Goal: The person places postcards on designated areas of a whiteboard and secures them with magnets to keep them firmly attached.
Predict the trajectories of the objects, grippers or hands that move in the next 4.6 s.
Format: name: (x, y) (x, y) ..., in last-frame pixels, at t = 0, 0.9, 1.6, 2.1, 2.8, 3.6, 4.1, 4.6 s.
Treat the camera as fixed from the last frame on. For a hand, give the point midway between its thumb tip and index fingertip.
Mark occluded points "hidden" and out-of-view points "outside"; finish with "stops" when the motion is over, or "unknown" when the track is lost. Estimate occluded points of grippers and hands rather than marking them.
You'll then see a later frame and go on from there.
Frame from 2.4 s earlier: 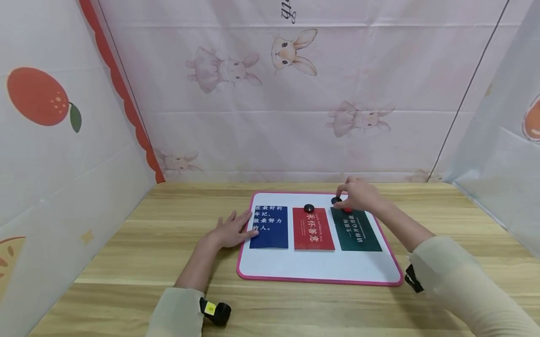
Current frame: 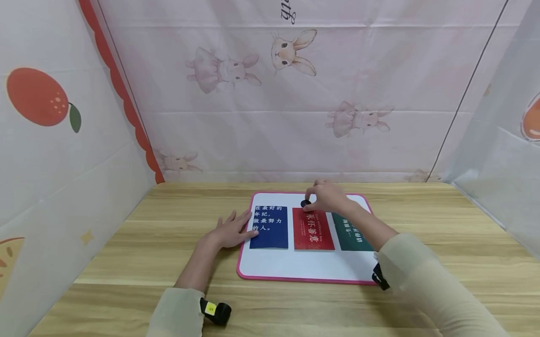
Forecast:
black round magnet: (305, 203) (290, 202) (282, 200) (278, 201) (273, 203) (270, 205) stops
right hand: (301, 206) (286, 204) (278, 203) (274, 203) (268, 204) stops

